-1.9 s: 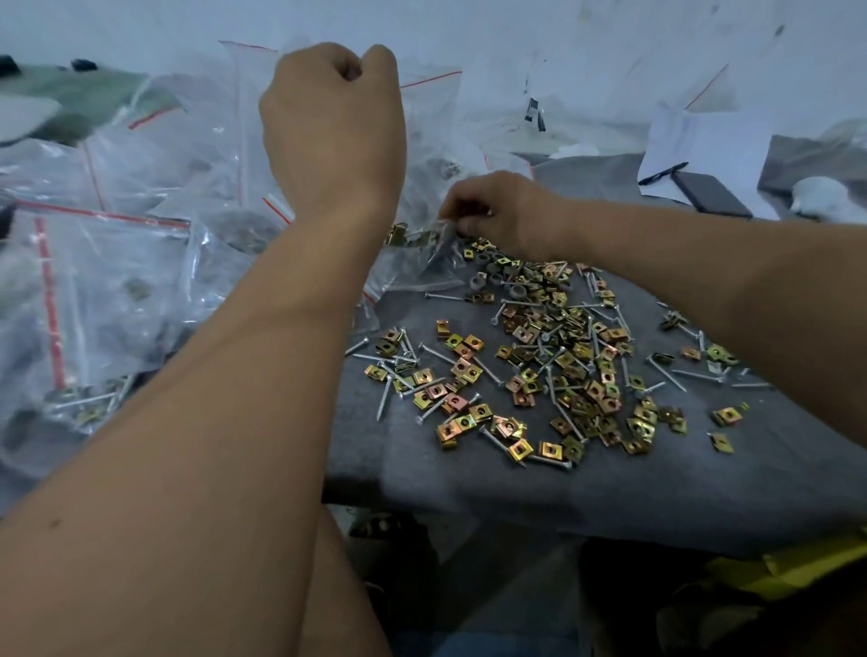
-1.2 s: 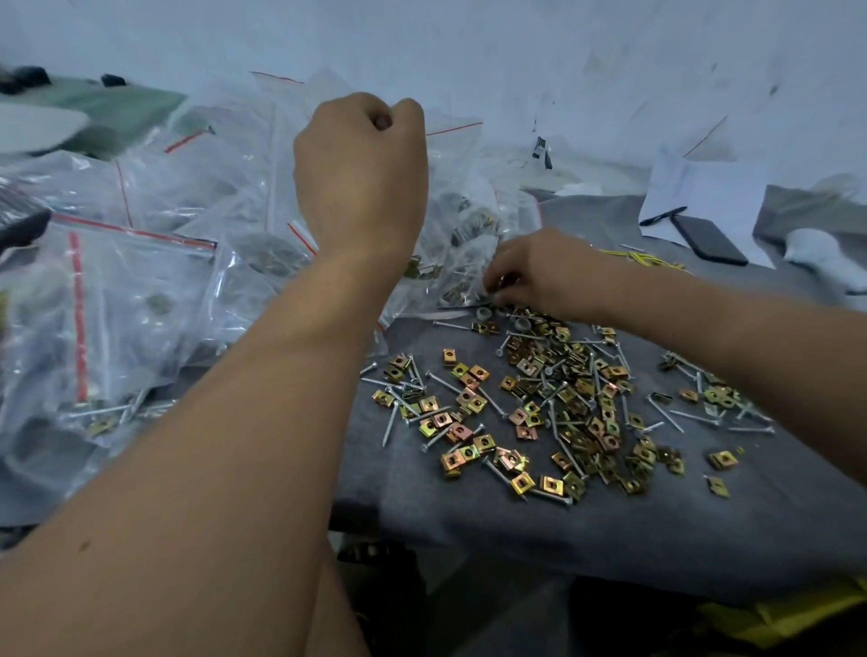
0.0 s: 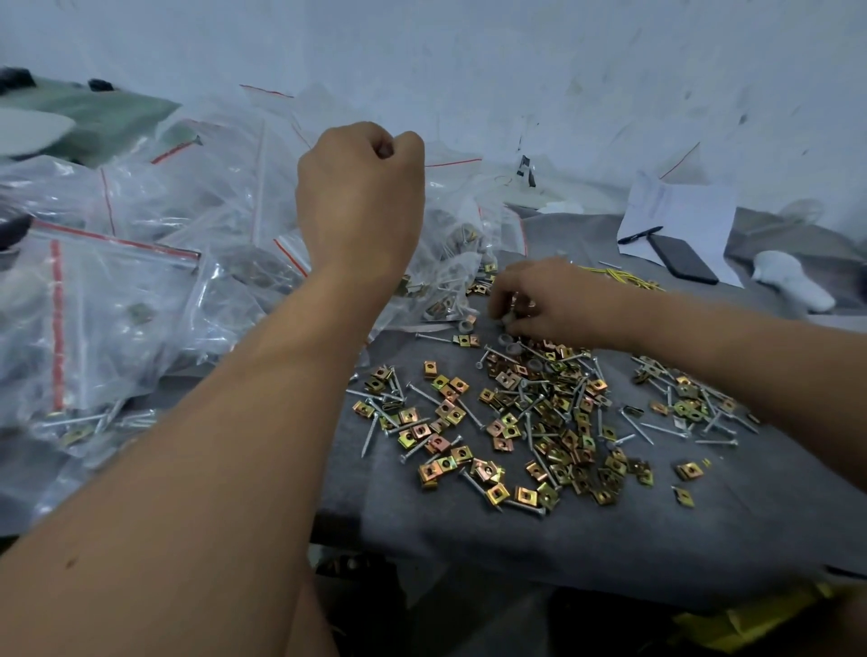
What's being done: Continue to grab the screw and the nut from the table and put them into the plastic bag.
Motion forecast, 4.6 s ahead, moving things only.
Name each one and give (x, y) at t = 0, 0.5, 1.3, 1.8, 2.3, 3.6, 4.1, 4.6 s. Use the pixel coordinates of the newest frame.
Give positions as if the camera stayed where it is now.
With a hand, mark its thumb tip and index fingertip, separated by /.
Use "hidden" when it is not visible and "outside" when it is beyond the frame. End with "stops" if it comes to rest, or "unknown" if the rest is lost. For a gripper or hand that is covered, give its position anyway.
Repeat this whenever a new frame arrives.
clear zip bag with red strip, filled with parts: (431, 237) (435, 240) (501, 263) (563, 281) (566, 305) (583, 301) (563, 266) (452, 200)
gray plastic spacer rings: (515, 306) (513, 320) (617, 218) (626, 207) (607, 261) (624, 248) hidden hidden
left hand: (391, 145)/(391, 179) (398, 150)/(400, 181) (490, 171)/(486, 208) (576, 211)/(579, 237) (591, 237)/(588, 262) (585, 243)/(598, 253) (542, 195)/(571, 197) (421, 135)/(448, 130)
right hand: (510, 326)/(495, 319) (511, 332)/(497, 318) (629, 223)/(623, 204) (621, 226)/(627, 200) (594, 271)/(599, 251) (630, 271)/(703, 227) (680, 228)/(753, 219) (543, 335)/(530, 324)

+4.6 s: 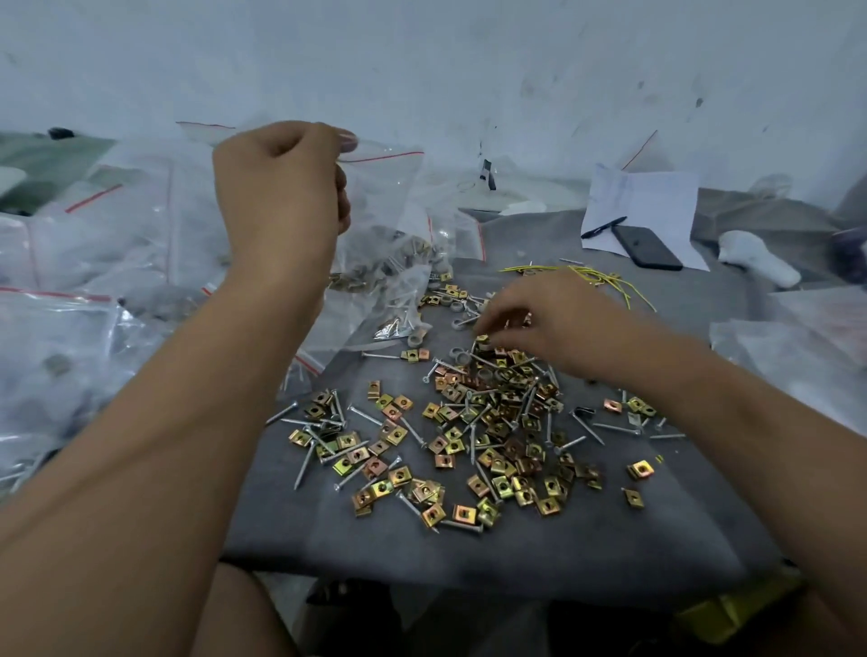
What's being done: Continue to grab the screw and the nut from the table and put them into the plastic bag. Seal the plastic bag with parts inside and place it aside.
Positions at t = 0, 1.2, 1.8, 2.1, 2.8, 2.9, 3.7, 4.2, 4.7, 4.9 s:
clear zip bag with red strip, filled with parts: (368, 219) (410, 265) (431, 285) (472, 300) (515, 285) (525, 284) (525, 279) (520, 275) (539, 271) (546, 269)
gray plastic spacer rings: hidden (488, 326) (490, 243) (489, 227) hidden hidden hidden hidden hidden hidden
left hand: (324, 160)/(354, 151) (372, 183)/(397, 193) (406, 198)/(432, 213) (463, 210)/(492, 215) (498, 213)/(504, 231) (506, 228)/(510, 230) (530, 203)/(528, 199) stops
right hand: (488, 344)/(474, 334) (486, 331)/(489, 321) (493, 262)/(500, 245) (492, 243)/(496, 231) (550, 229)/(559, 226) (559, 222)/(574, 213) (571, 214)/(592, 172) (567, 212)/(589, 173) (582, 205)/(603, 167) (599, 202)/(614, 170)

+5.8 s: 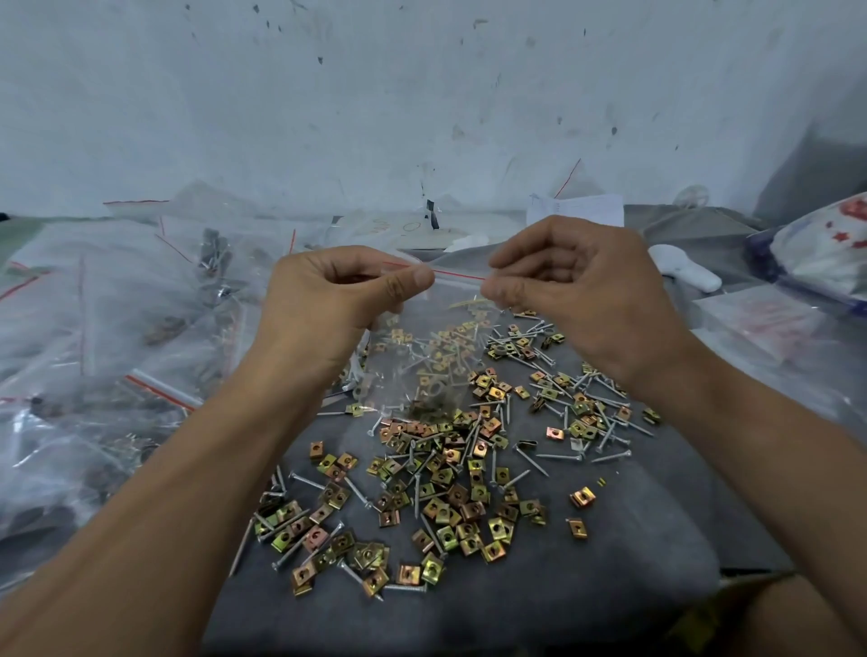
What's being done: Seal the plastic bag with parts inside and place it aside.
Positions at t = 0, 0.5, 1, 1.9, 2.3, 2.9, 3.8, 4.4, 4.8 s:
clear zip bag with red strip, filled with parts: (431, 345) (425, 363) (439, 338) (422, 325) (451, 330) (435, 346) (435, 349) (444, 346) (446, 345)
left hand: (426, 273)/(416, 278) (443, 297)/(433, 294) (429, 278)/(420, 276) (419, 255)/(418, 260) (439, 270)/(435, 275) (439, 276)/(432, 284) (440, 279)/(436, 287) (442, 284)/(431, 287) (428, 280)/(421, 282)
right hand: (488, 291)/(500, 263) (490, 326)/(496, 294) (506, 282)/(504, 274) (486, 268)/(484, 265) (491, 266)/(492, 259) (473, 279)/(468, 279) (464, 286)/(462, 287) (467, 285)/(470, 287) (470, 287)/(473, 286)

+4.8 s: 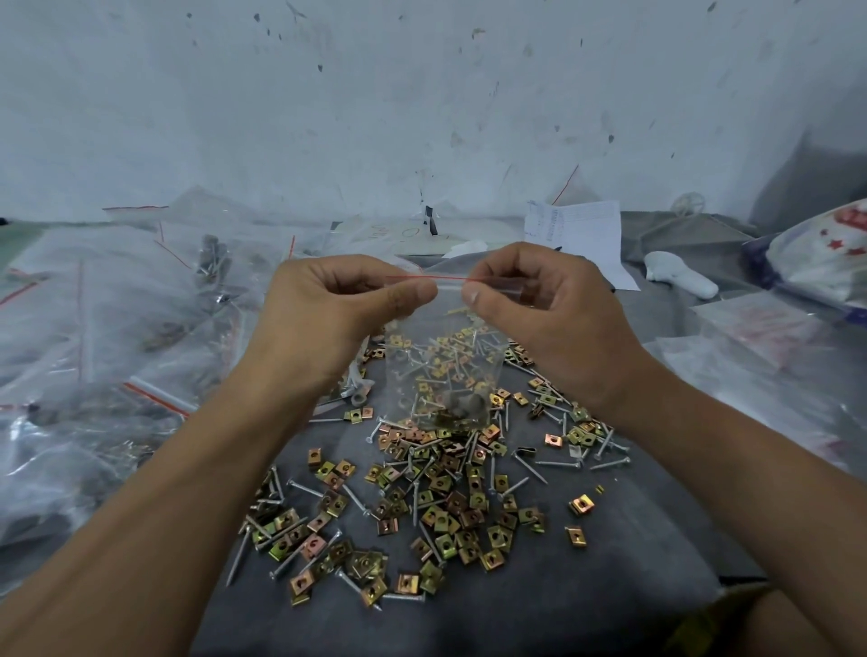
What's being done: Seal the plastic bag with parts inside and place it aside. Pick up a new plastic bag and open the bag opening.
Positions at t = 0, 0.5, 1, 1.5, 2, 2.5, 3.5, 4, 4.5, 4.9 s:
clear zip bag with red strip, filled with parts: (444, 352) (440, 360) (475, 278) (410, 262) (395, 283) stops
clear zip bag with red strip: hidden hidden hidden hidden (685, 373) (688, 355) (447, 356) (436, 345) (449, 327) (352, 280)
left hand: (427, 287)/(420, 289) (444, 294)/(440, 290) (461, 343)/(462, 294) (391, 253)/(401, 262) (407, 332)/(414, 367) (429, 310)/(441, 338) (456, 314)/(432, 335) (418, 302)/(430, 313) (426, 293)/(439, 310) (312, 243)/(334, 270)
right hand: (468, 295)/(472, 294) (458, 302)/(462, 298) (534, 223)/(527, 232) (575, 257)/(560, 287) (700, 416)/(746, 398) (680, 329)/(695, 338) (456, 329)/(456, 310) (439, 343)/(436, 303) (461, 299)/(475, 285) (484, 383)/(475, 372)

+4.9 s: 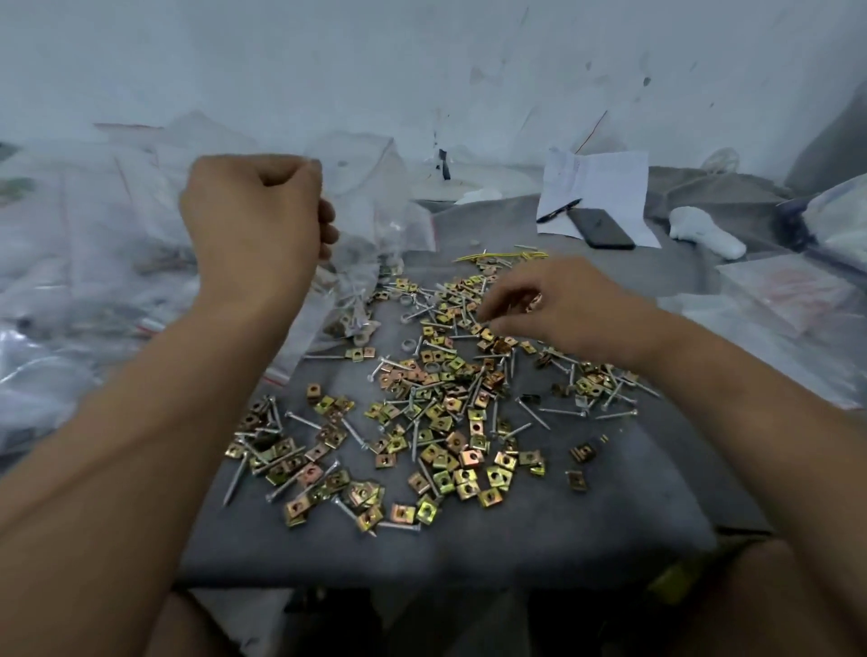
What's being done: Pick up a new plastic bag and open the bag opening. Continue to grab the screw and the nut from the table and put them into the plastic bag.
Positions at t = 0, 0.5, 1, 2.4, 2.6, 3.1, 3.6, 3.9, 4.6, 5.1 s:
clear zip bag with red strip: (355, 210) (369, 229) (385, 238) (403, 255) (418, 254) (436, 266) (438, 271) (445, 284) (421, 271) (403, 264)
brass clip nuts: hidden (504, 332) (512, 306) (490, 271) (493, 250) (493, 251) (466, 238) (459, 243) hidden hidden
left hand: (313, 162)/(336, 194) (329, 184)/(345, 223) (337, 201)/(345, 234) (355, 218)/(370, 245) (374, 217)/(384, 245) (401, 222)/(413, 239) (408, 225)/(420, 245) (423, 233)/(427, 258) (390, 229)/(402, 244) (371, 228)/(386, 246)
right hand: (490, 329)/(481, 317) (501, 345)/(483, 329) (515, 313)/(515, 312) (505, 276)/(483, 268) (510, 259)/(501, 248) (505, 279)/(483, 242) (479, 255)/(487, 225) (473, 251)/(475, 234) (465, 249)/(459, 240) (461, 373)/(453, 358)

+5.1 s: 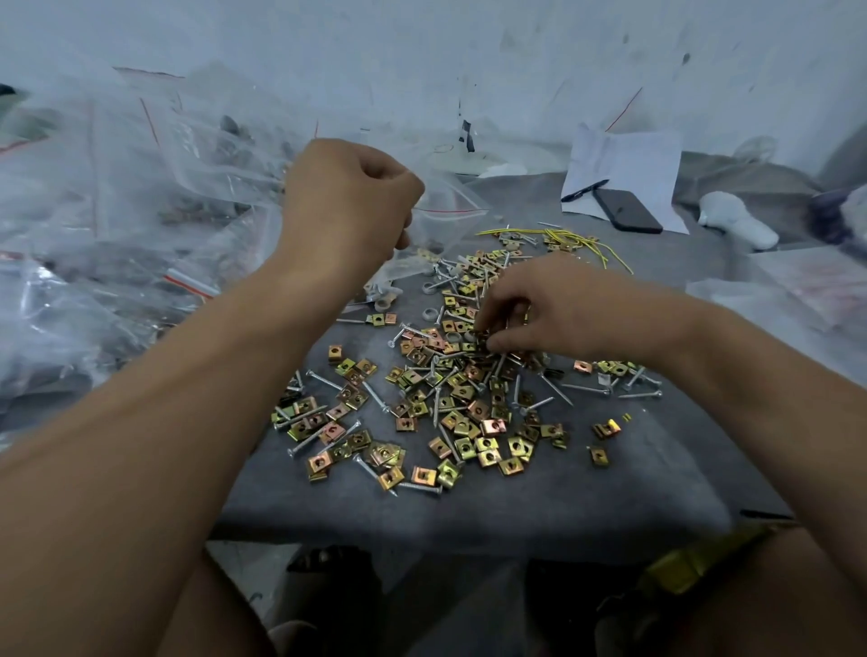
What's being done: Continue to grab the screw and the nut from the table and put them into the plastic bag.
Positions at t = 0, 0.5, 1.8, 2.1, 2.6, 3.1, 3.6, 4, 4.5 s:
clear zip bag with red strip: (433, 228) (437, 235) (470, 237) (473, 235) (418, 229) (408, 213) (420, 241) (426, 252) (461, 236)
brass clip nuts: (484, 340) (478, 325) (504, 202) (500, 200) hidden hidden hidden hidden hidden
silver screws: hidden hidden hidden hidden hidden (546, 347) (530, 337) (539, 339) (574, 173)
left hand: (405, 186)/(419, 205) (407, 188)/(420, 205) (464, 180)/(470, 197) (469, 178)/(479, 193) (386, 163)/(402, 176) (379, 154)/(389, 169) (398, 173)/(410, 190) (403, 181)/(417, 201) (441, 184)/(447, 210)
right hand: (486, 343)/(478, 328) (484, 309)/(472, 315) (510, 219)/(516, 186) (506, 208)/(512, 185) (563, 146)/(541, 167) (561, 346)/(543, 331) (533, 332)/(522, 327) (539, 341)/(540, 332) (583, 188)/(563, 185)

